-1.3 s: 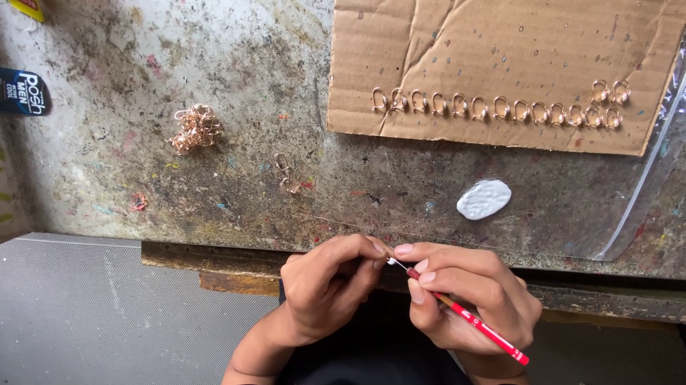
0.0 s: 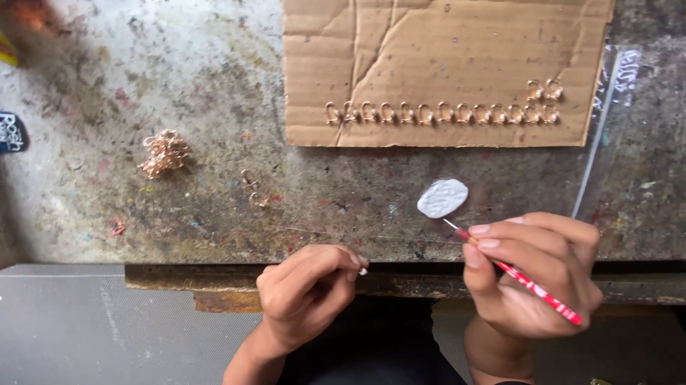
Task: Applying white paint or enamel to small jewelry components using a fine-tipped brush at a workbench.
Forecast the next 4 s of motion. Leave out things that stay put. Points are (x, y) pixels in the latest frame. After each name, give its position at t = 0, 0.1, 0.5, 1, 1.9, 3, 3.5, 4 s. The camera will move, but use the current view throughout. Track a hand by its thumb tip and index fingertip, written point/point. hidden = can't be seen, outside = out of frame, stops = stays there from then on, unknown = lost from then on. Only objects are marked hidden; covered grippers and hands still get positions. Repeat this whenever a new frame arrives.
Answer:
red and white fine-tipped brush: (513, 272) (515, 267) (509, 267) (506, 266) (431, 306) (429, 313) stops
right hand: (475, 238)/(487, 248) (477, 232)/(486, 241) (469, 236)/(478, 244) (467, 236)/(475, 241) (387, 277)/(396, 286) (385, 285)/(397, 287) (382, 283)/(394, 282) (384, 289)/(393, 289)

